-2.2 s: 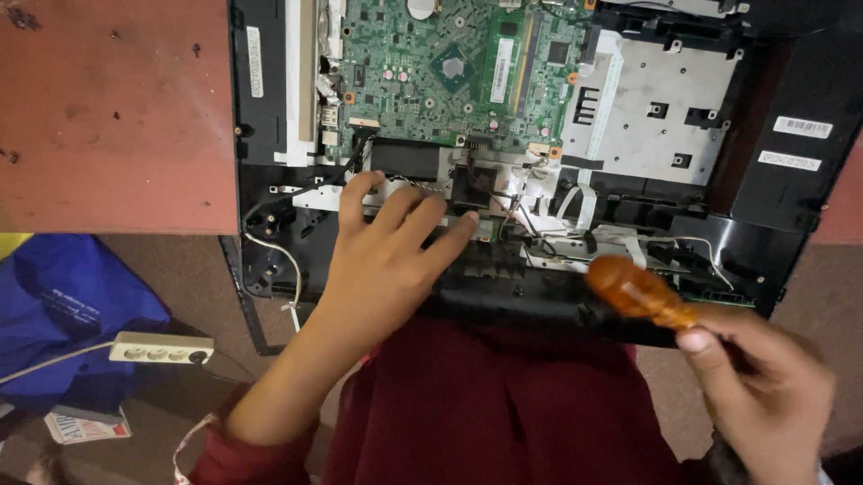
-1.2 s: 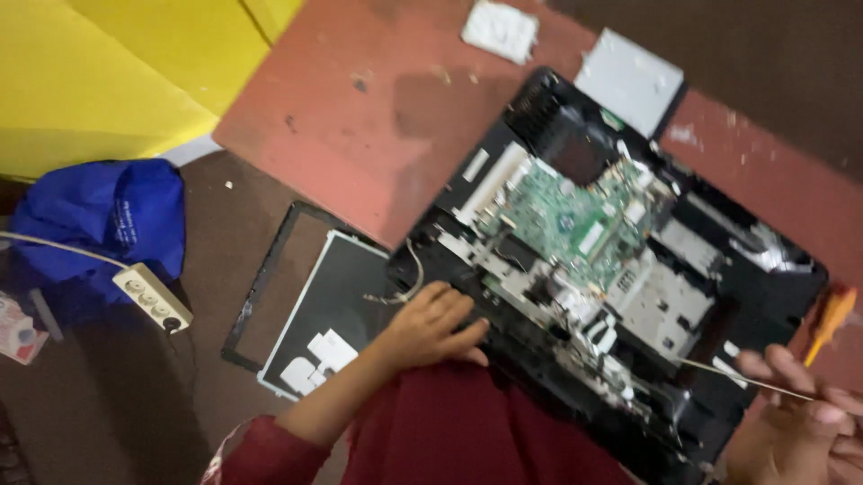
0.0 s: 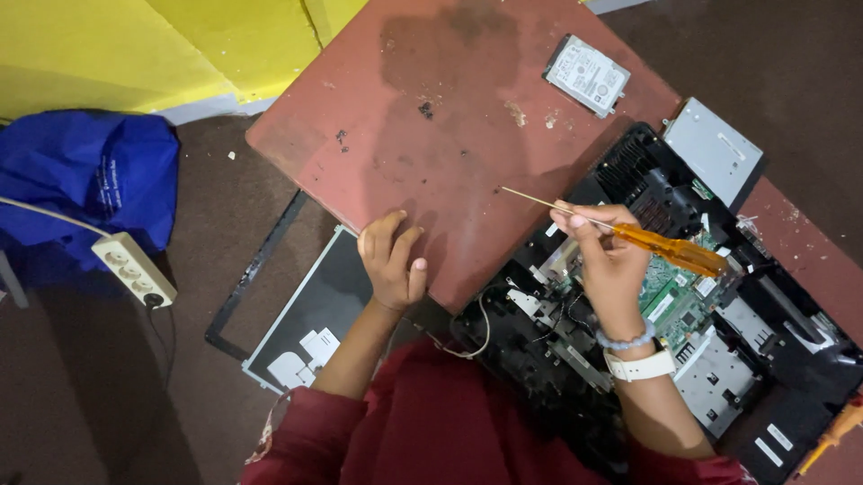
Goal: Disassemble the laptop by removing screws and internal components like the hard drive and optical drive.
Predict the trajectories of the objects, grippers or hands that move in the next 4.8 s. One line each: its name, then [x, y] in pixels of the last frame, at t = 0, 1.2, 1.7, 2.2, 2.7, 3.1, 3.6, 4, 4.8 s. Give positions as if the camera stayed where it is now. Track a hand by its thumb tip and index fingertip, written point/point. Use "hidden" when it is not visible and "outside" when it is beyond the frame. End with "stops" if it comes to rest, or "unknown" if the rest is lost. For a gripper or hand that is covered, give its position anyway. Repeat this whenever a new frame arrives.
long screwdriver with translucent amber handle: [620, 230] [640, 233] [636, 232] [736, 331] outside outside outside outside outside
tiny dark screw: [496, 190] [503, 189] [500, 191] [554, 236] [620, 291] [683, 344] [680, 351] [673, 348] hidden
left hand: [420, 262]/[421, 231] [498, 203]/[493, 188] [497, 202]/[493, 194] [498, 200]/[501, 178] [650, 324]/[649, 319] [654, 329]/[655, 336] [651, 334]/[646, 344] [645, 335]/[643, 342] [661, 384]/[664, 382]
right hand: [572, 218]/[573, 212] [593, 217]/[591, 211] [588, 217]/[586, 212] [676, 296]/[677, 295] [749, 436]/[751, 434] [757, 441]/[754, 438] [769, 451]/[759, 446] [763, 452]/[758, 443] outside/[769, 462]

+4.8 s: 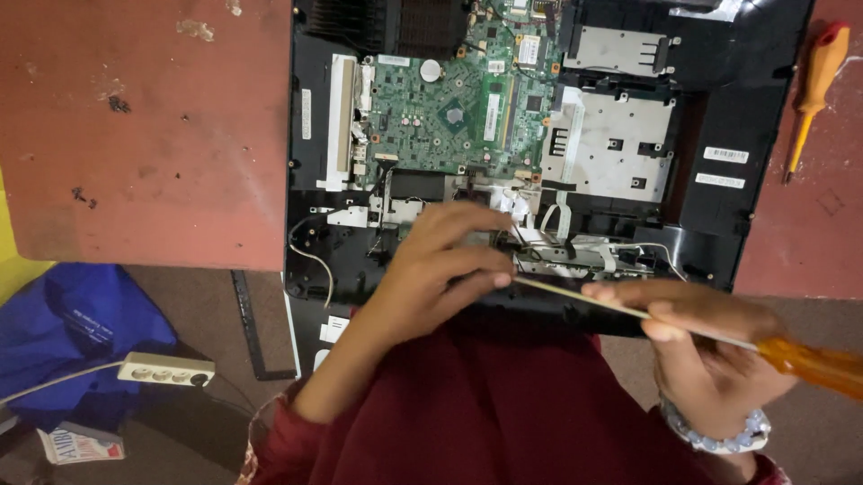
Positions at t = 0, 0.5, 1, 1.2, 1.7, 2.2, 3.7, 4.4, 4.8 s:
long screwdriver with translucent amber handle: [762, 349] [579, 228] [582, 231] [575, 232] [574, 224] [567, 247] hidden [579, 257] [556, 246]
left hand: [510, 276]/[515, 269] [511, 236]/[508, 234] [511, 236]/[508, 233] [512, 237]/[507, 233] [515, 243]/[510, 235] [510, 242]/[509, 239] [666, 314]/[706, 274] [582, 302]/[611, 221] [556, 262]/[553, 236]
right hand: [671, 340]/[646, 303] [532, 245]/[530, 222] [531, 245]/[530, 224] [528, 244]/[528, 221] [528, 244]/[525, 224] [507, 242]/[525, 236] [528, 223]/[549, 240] [550, 254]/[556, 259] [531, 257]/[528, 230]

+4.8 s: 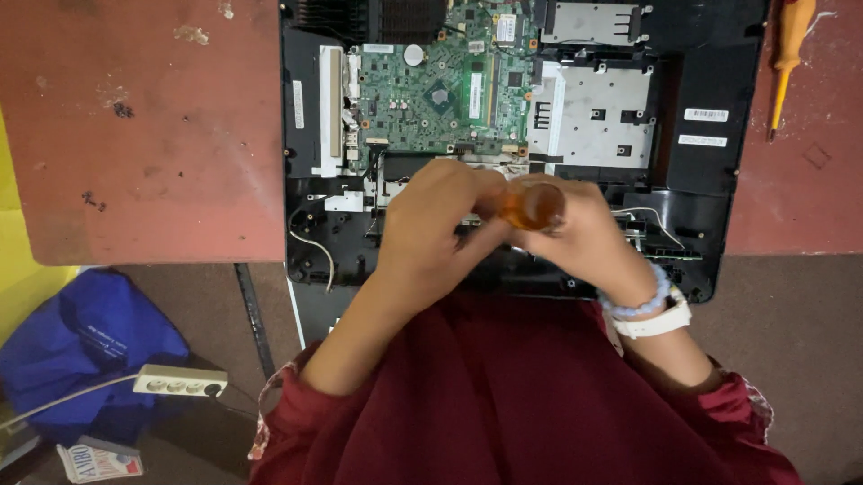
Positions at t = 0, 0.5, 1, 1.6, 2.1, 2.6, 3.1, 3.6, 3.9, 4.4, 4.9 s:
long screwdriver with translucent amber handle: [522, 207] [537, 202] [531, 204] [519, 208] [577, 232] [601, 236] [625, 327] [612, 345] [614, 344] [614, 339] [612, 254]
left hand: [517, 216]/[512, 192] [515, 217]/[514, 201] [513, 211]/[517, 193] [514, 218]/[513, 207] [300, 176]/[311, 170] [233, 158]/[238, 155] [357, 214]/[375, 224] [430, 220]/[436, 229] [444, 223]/[442, 229] [448, 233]/[450, 229] [322, 220]/[327, 172]
right hand: [504, 225]/[499, 199] [495, 211]/[508, 206] [507, 212]/[509, 203] [501, 216]/[518, 221] [528, 230]/[525, 198] [545, 234]/[527, 223] [565, 300]/[553, 275] [537, 312]/[554, 293] [542, 309]/[555, 293] [532, 312]/[554, 295] [477, 229]/[475, 219]

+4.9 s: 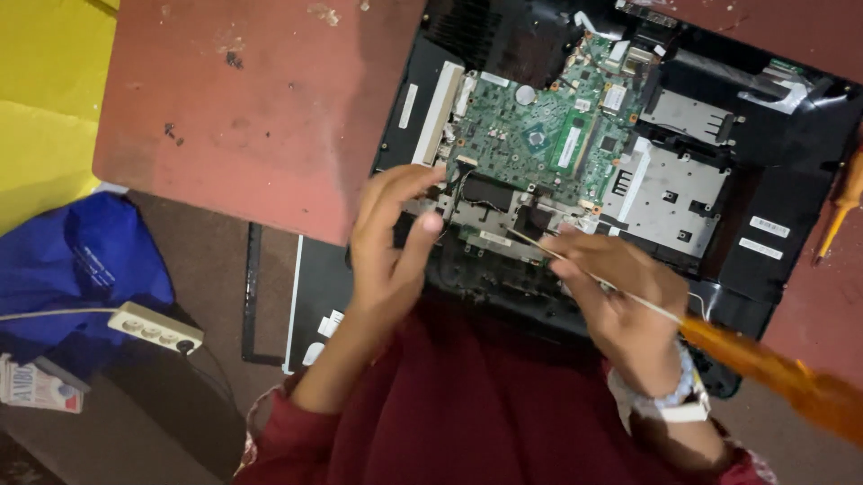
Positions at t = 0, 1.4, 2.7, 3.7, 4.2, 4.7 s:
long screwdriver with translucent amber handle: [690, 327] [537, 245] [507, 257] [483, 293] [476, 297] outside
left hand: [431, 217]/[442, 175] [531, 277]/[523, 224] [488, 257]/[497, 235] [483, 260]/[485, 253] [494, 274]/[503, 253] [268, 275]/[265, 266]
right hand: [558, 267]/[555, 257] [540, 223]/[546, 204] [494, 253]/[507, 247] [470, 265]/[463, 253] [474, 263]/[475, 261] [852, 373]/[791, 339]

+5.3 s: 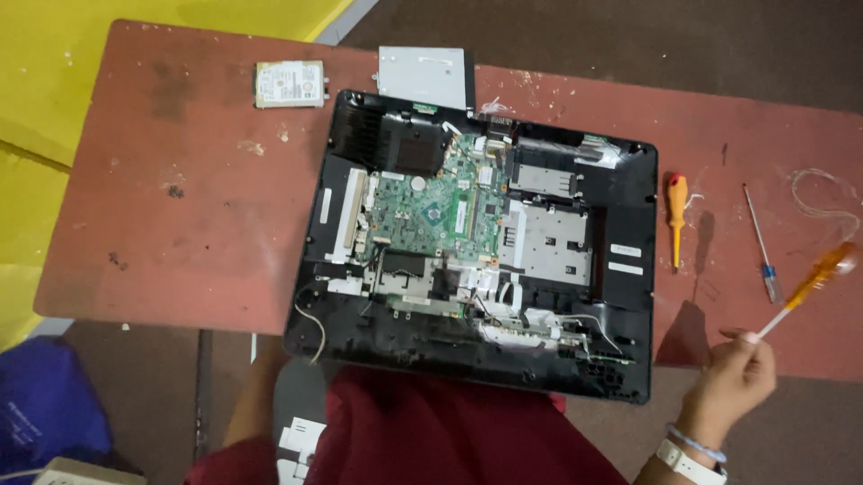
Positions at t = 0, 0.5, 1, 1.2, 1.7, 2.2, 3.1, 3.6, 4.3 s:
long screwdriver with translucent amber handle: [796, 300] [737, 261] [719, 255] [711, 268] [704, 274] [717, 268] [696, 259] [722, 255] [722, 255]
silver hard drive with white label: [290, 84] [290, 84] [290, 84] [305, 90] [290, 44] [595, 179] [588, 168] [602, 169] [580, 166]
left hand: [314, 326]/[317, 318] [298, 336]/[290, 327] [278, 190]/[255, 175] [293, 111]/[311, 65] [322, 81]/[286, 38] [594, 213]/[604, 161] [583, 196]/[599, 148] [574, 162]/[574, 126] [546, 189]/[556, 128]
right hand: [754, 334]/[723, 336] [710, 295]/[692, 300] [699, 298]/[699, 306] [694, 306]/[691, 315] [698, 314]/[691, 319] [696, 305]/[697, 321] [697, 297]/[709, 305] [628, 166]/[628, 178] [605, 160]/[604, 168]

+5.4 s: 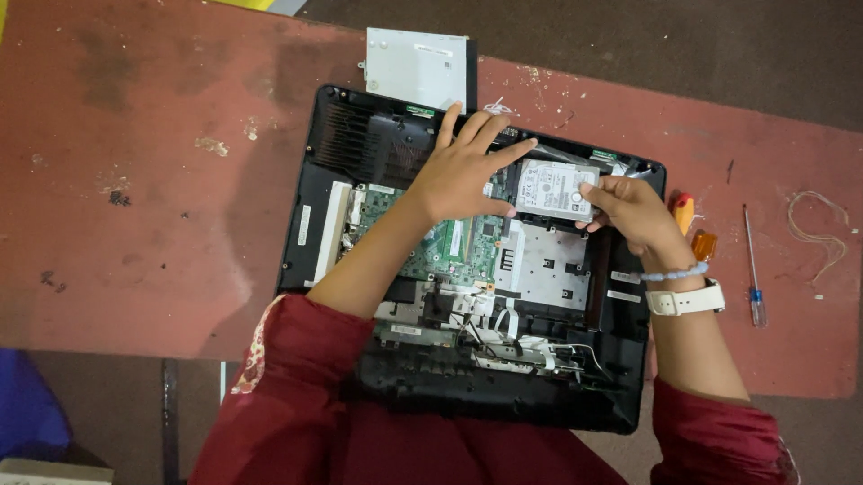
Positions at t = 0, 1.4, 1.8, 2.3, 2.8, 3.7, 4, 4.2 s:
open black laptop chassis with green motherboard: [469, 252] [469, 252] [469, 252] [469, 252] [485, 283] [472, 217] stops
silver hard drive with white label: [556, 190] [554, 188] [552, 188] [554, 201] [574, 245] stops
left hand: [515, 212]/[531, 146] [518, 209]/[536, 146] [516, 207]/[535, 145] [515, 177]/[530, 128] [320, 255]/[290, 264] [264, 139]/[276, 153] [271, 143]/[274, 133] [108, 269]/[114, 257]
right hand: [582, 186]/[579, 195] [569, 190]/[600, 209] [566, 188]/[588, 208] [569, 208]/[592, 214] [537, 168]/[544, 155] [600, 160]/[609, 157] [590, 201]/[608, 175] [594, 247]/[629, 203]

